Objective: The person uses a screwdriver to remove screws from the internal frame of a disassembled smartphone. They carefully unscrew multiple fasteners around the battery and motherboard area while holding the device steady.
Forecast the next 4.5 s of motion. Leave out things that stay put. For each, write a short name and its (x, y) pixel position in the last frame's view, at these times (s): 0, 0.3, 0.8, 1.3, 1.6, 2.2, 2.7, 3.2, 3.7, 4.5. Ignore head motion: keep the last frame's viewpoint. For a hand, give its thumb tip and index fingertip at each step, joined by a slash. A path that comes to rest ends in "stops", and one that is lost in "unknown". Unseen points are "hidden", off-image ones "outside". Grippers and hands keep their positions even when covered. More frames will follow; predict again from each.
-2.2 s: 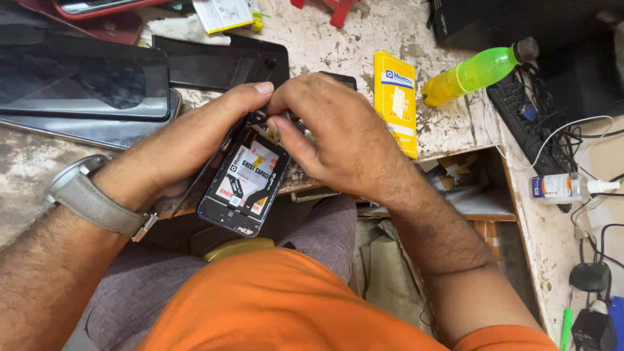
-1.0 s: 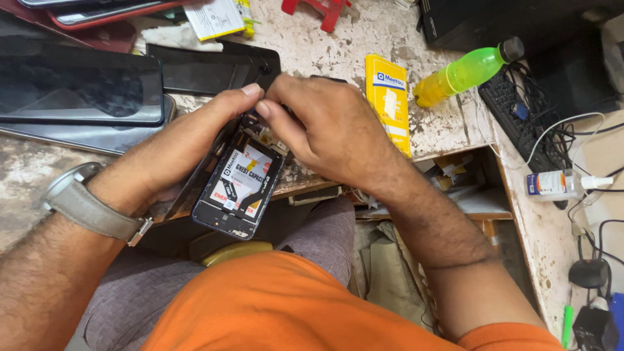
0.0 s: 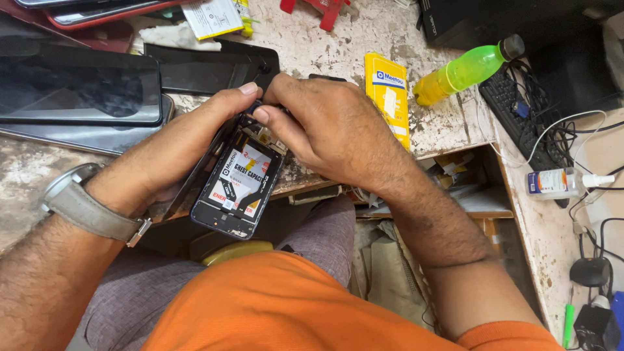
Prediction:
opened smartphone with attached back cover: (239, 179) (240, 179) (241, 180) (240, 181) (241, 179) (241, 181) (241, 180) (242, 179) (240, 179) (255, 167)
silver precision screwdriver: (273, 115) (272, 115) (280, 110) (267, 120) (279, 111) (268, 123) (265, 127) hidden hidden hidden
left hand: (247, 90)/(275, 124) (248, 90)/(275, 122) (248, 92)/(272, 121) (248, 92)/(275, 119) (248, 91)/(274, 115) (249, 93)/(279, 120) (248, 91)/(270, 122) (248, 90)/(273, 114) (243, 93)/(270, 102) (240, 91)/(267, 101)
right hand: (258, 119)/(281, 106) (270, 129)/(279, 105) (260, 119)/(286, 105) (265, 132)/(268, 111) (255, 124)/(291, 108) (270, 139)/(269, 111) (268, 137)/(273, 117) (264, 135)/(257, 104) (279, 142)/(276, 124) (339, 177)/(325, 153)

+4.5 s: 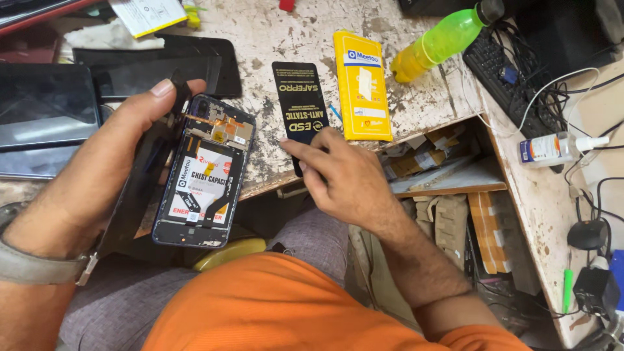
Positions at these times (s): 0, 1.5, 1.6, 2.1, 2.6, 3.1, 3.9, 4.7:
opened smartphone with attached back cover: (204, 174) (197, 181) (196, 182) (197, 180) (198, 182) (198, 184) stops
silver precision screwdriver: hidden (240, 134) (239, 134) (247, 143) (248, 143) (245, 143) (260, 132) (258, 143)
right hand: (306, 170)/(286, 146) (254, 141)/(250, 126) (253, 140)/(249, 126) (262, 149)/(257, 137) (260, 148)/(257, 136) (258, 150)/(255, 137) (237, 145)/(241, 101) (253, 155)/(251, 136)

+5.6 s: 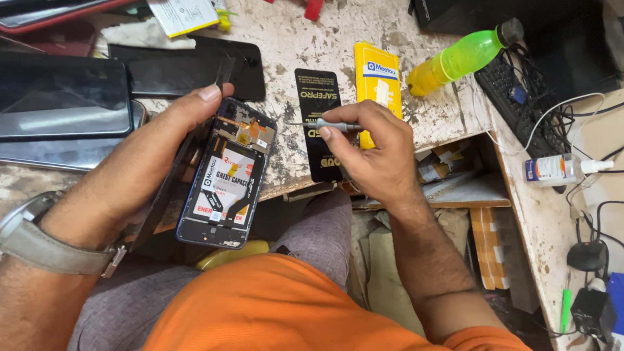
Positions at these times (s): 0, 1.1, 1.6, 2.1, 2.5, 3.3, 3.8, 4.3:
silver precision screwdriver: (332, 126) (310, 149) (311, 150) (304, 147) (291, 153) (298, 152) (333, 123) (317, 129)
right hand: (326, 130)/(329, 115) (303, 155)/(308, 144) (299, 159)/(306, 146) (287, 166)/(294, 122) (294, 152)/(292, 132) (298, 161)/(298, 147) (325, 129)/(330, 117) (318, 138)/(322, 129)

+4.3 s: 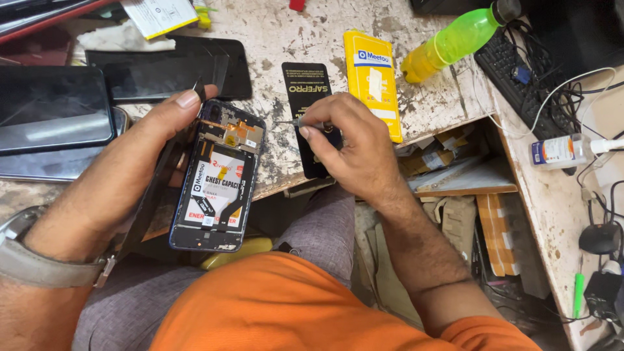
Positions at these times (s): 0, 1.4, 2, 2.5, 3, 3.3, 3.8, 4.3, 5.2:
opened smartphone with attached back cover: (216, 176) (222, 184) (223, 185) (224, 182) stops
silver precision screwdriver: (307, 124) (313, 119) (307, 113) (343, 103) (356, 101) (355, 101) (351, 103) (339, 109) (343, 110)
left hand: (186, 100)/(222, 99) (193, 111)/(225, 99) (192, 109)/(225, 102) (189, 108)/(219, 103) (189, 106)/(227, 102) (191, 107)/(228, 103) (191, 110)/(219, 103) (193, 106)/(224, 98) (193, 104)/(226, 98)
right hand: (309, 133)/(313, 124) (297, 125)/(307, 116) (279, 122)/(294, 111) (316, 109)/(326, 101) (320, 112)/(329, 104) (319, 111)/(329, 103) (318, 115)/(328, 105) stops

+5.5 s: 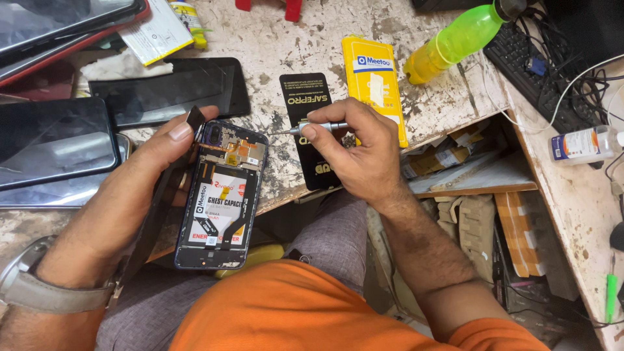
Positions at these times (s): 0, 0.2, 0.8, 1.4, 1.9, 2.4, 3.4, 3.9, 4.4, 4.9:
silver precision screwdriver: (321, 128) (321, 126) (318, 125) (310, 127) (279, 128) (279, 128) (279, 128) (336, 64) hidden hidden
right hand: (308, 130)/(318, 118) (310, 129)/(321, 117) (309, 125)/(318, 117) (301, 127)/(318, 123) (268, 177)/(268, 165) (251, 177)/(253, 165) (283, 141)/(280, 134) (331, 66)/(341, 51) (309, 155)/(293, 144) (325, 165)/(287, 147)

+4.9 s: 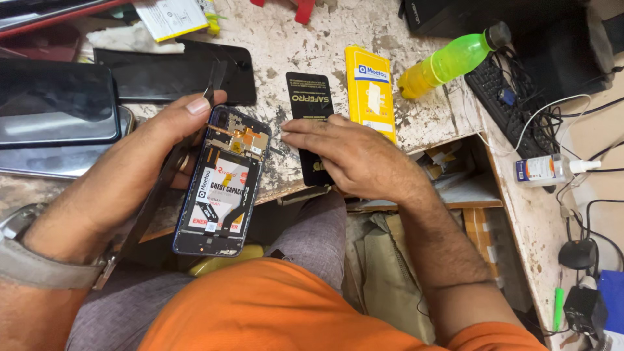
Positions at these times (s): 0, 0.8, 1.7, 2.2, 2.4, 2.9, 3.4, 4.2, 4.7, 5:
opened smartphone with attached back cover: (221, 182) (220, 182) (217, 189) (219, 188) (218, 190) (218, 190) (218, 186) (230, 179) (238, 170) (239, 170)
silver precision screwdriver: hidden (301, 175) (220, 155) (203, 159) (197, 158) (208, 159) (201, 157) (277, 145) (270, 167) (271, 165)
left hand: (195, 106)/(228, 101) (191, 102)/(227, 103) (186, 100)/(226, 107) (190, 102)/(225, 113) (190, 102)/(226, 113) (190, 100)/(226, 119) (187, 100)/(227, 107) (184, 101)/(228, 107) (184, 97)/(231, 100) (187, 97)/(233, 100)
right hand: (324, 161)/(290, 139) (281, 183)/(279, 155) (229, 154)/(236, 138) (234, 159)/(227, 137) (235, 159)/(226, 136) (233, 156)/(226, 138) (232, 162)/(223, 134) (252, 155)/(250, 140) (233, 197)/(221, 161) (229, 196)/(222, 162)

